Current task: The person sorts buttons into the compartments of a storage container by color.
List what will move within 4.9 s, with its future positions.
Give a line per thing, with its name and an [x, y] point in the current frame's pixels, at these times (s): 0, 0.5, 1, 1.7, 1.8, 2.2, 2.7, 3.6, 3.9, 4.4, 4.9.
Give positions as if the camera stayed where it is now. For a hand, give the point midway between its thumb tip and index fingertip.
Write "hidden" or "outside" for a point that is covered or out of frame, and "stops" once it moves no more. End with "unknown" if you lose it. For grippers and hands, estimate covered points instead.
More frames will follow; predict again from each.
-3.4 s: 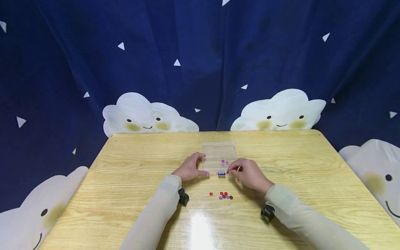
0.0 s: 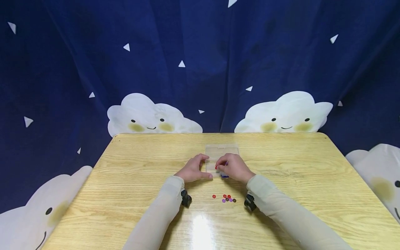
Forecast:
right hand: [219, 168] [219, 168] [219, 167] [224, 170] [225, 172] [229, 181] [232, 192] [231, 195] stops

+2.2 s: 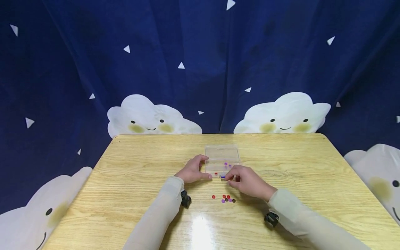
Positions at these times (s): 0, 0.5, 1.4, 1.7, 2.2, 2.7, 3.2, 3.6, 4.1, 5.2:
red button: [228, 197] [228, 197] [228, 197] [228, 197] [229, 196] [229, 197] [229, 196] [229, 195] [229, 192] [232, 181]
right hand: [228, 182] [231, 192] [230, 195] [230, 195] [234, 196] [232, 197] [232, 196] [232, 194] [231, 192] [235, 182]

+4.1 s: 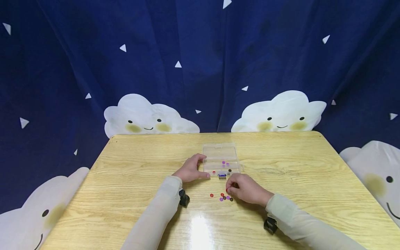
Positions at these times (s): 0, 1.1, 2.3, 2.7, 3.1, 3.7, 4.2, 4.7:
red button: [227, 190] [230, 180] [229, 170] [225, 167] [221, 166] [218, 164] [217, 165] [215, 165]
right hand: [229, 190] [233, 180] [231, 171] [228, 168] [224, 166] [221, 165] [220, 165] [217, 165]

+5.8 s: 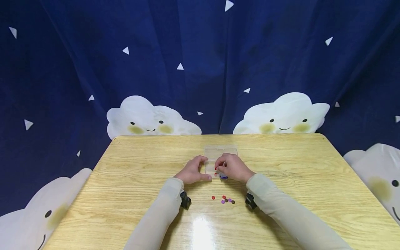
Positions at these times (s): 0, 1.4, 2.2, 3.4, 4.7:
right hand: [218, 168] [218, 169] [220, 168] [234, 189] [235, 200]

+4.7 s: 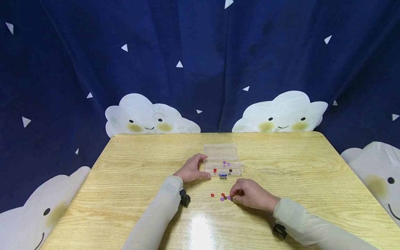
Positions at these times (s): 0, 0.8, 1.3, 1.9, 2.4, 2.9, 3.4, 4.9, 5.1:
dark brown button: [232, 199] [232, 200] [232, 199] [232, 198] [232, 194] [232, 187] [233, 187] [234, 175] [235, 171]
right hand: [234, 198] [234, 199] [235, 199] [234, 197] [234, 194] [235, 188] [235, 188] [237, 176] [237, 173]

